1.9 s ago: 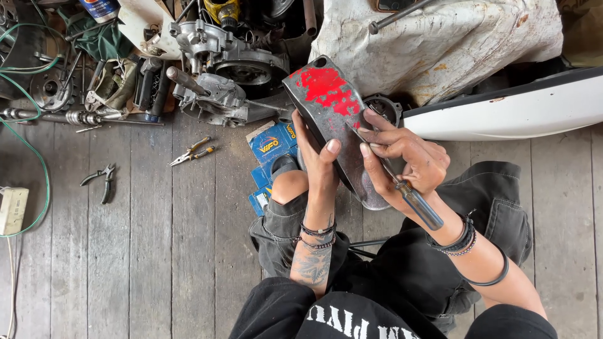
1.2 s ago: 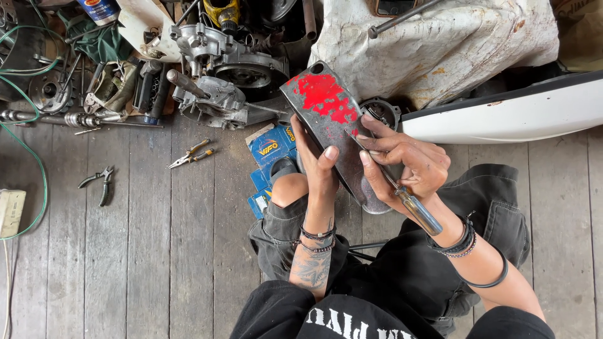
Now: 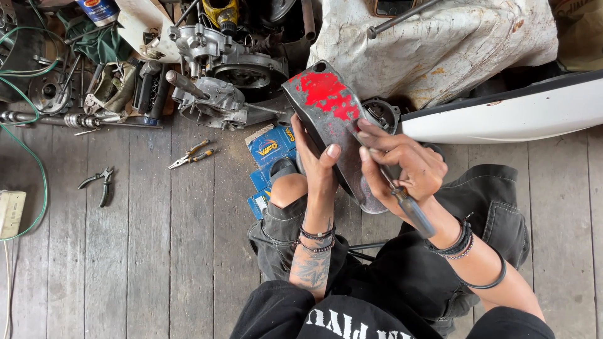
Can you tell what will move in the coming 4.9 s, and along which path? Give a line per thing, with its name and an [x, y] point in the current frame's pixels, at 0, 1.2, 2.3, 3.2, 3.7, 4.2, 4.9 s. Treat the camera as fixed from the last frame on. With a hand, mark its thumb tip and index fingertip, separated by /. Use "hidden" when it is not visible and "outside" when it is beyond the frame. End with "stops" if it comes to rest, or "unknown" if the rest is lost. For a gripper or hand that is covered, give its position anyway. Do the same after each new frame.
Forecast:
gray metal cover with chipped red paint: [340, 131] [344, 133] [343, 135] [344, 138] [358, 144] [374, 112] [369, 140]
screwdriver with translucent handle: [397, 190] [394, 192] [397, 198] [438, 184] [466, 174] [479, 199] [443, 207]
left hand: [338, 146]/[309, 106] [344, 153]/[308, 108] [337, 150]/[311, 107] [334, 154]/[310, 112] [345, 156]/[332, 112] [359, 153]/[339, 71] [283, 143]/[336, 89]
right hand: [360, 146]/[366, 160] [351, 151]/[361, 162] [350, 160]/[361, 173] [412, 120]/[396, 93] [458, 128]/[470, 72] [455, 153]/[439, 141] [401, 167]/[420, 173]

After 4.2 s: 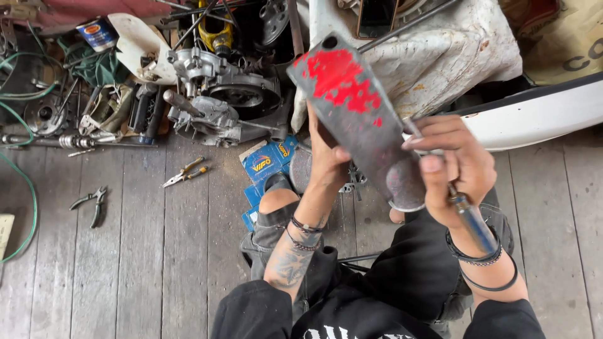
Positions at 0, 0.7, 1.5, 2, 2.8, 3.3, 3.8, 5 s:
gray metal cover with chipped red paint: [360, 122] [357, 149] [359, 153] [357, 153] [358, 144] [356, 142] stops
screwdriver with translucent handle: [455, 195] [425, 204] [428, 207] [424, 202] [430, 190] [429, 191] [426, 186] [423, 187]
left hand: [348, 158]/[327, 88] [278, 154]/[325, 104] [281, 145]/[331, 100] [278, 142]/[329, 100] [276, 148]/[334, 108] [281, 147]/[333, 106] [283, 145]/[333, 106] [287, 143]/[332, 106]
right hand: [431, 155]/[418, 146] [386, 170]/[403, 174] [384, 168]/[404, 186] [381, 170]/[402, 184] [390, 151]/[410, 176] [388, 152]/[410, 176] [385, 150]/[402, 165] [381, 153]/[397, 167]

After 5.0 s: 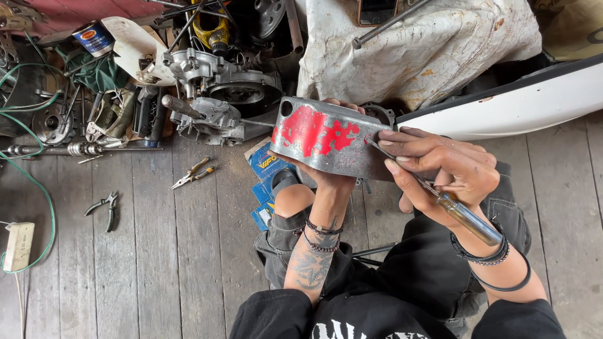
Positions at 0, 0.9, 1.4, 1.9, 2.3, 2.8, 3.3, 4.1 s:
screwdriver with translucent handle: [437, 194] [439, 213] [441, 196] [443, 199] [441, 201] [439, 199] [439, 196] [435, 202]
left hand: [288, 150]/[334, 107] [321, 115]/[327, 110] [314, 121]/[326, 113] [307, 126]/[325, 112] [304, 129]/[327, 112] [298, 135]/[326, 113] [293, 139]/[328, 112] [278, 149]/[324, 113]
right hand: [389, 158]/[408, 173] [394, 180]/[412, 188] [392, 160]/[416, 185] [395, 162]/[415, 182] [393, 164]/[421, 189] [391, 163]/[407, 181] stops

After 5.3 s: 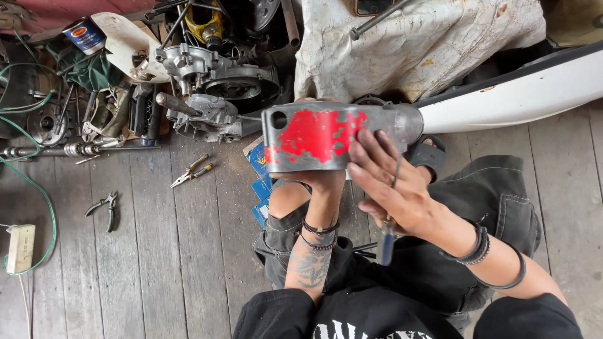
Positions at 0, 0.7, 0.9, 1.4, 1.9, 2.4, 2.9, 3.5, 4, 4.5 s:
screwdriver with translucent handle: [391, 212] [475, 219] [442, 217] [436, 197] [425, 205] [426, 206] [425, 197] [427, 203] stops
right hand: [366, 183]/[356, 153] [476, 200]/[436, 170] [421, 193]/[413, 179] [407, 179]/[393, 153] [385, 175]/[399, 180] [387, 170]/[406, 183] [387, 159]/[402, 176] [386, 165]/[404, 185] [386, 161]/[404, 181] [391, 163]/[411, 179]

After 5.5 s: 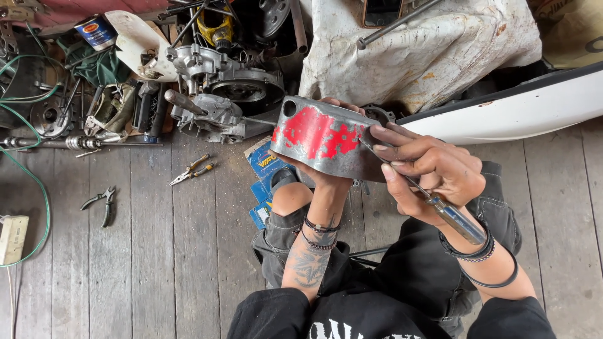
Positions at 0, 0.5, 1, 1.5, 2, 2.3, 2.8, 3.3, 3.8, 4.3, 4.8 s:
screwdriver with translucent handle: [427, 195] [430, 193] [423, 219] [432, 186] [435, 180] [440, 186] [435, 192] [422, 197] [426, 194] [425, 184] [426, 184]
right hand: [388, 156]/[404, 177] [398, 158]/[413, 168] [390, 210]/[400, 189] [388, 169]/[398, 145] [399, 170]/[409, 149] [413, 173]/[429, 161] [395, 163]/[408, 165] [385, 167]/[401, 175] [390, 166]/[406, 179] [387, 153]/[403, 167] [387, 153]/[402, 168]

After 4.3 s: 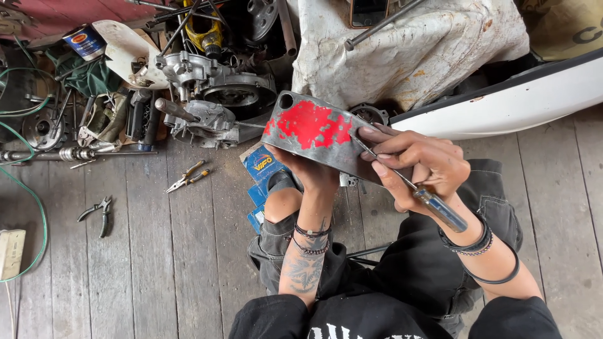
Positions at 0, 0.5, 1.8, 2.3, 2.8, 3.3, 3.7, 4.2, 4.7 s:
screwdriver with translucent handle: [415, 188] [416, 188] [414, 193] [411, 197] [414, 195] [416, 194] [408, 203] [414, 199] [411, 189]
left hand: [273, 150]/[297, 115] [272, 146]/[300, 111] [275, 145]/[307, 114] [272, 154]/[309, 120] [276, 145]/[309, 115] [276, 142]/[310, 114] [274, 137]/[309, 113] [274, 131]/[314, 112] [279, 123]/[317, 108]
right hand: [376, 159]/[393, 171] [376, 158]/[392, 172] [376, 163]/[386, 174] [374, 171]/[382, 177] [378, 164]/[388, 172] [374, 166]/[386, 169] [368, 169]/[377, 180] [367, 172]/[377, 181] [372, 157]/[379, 165]

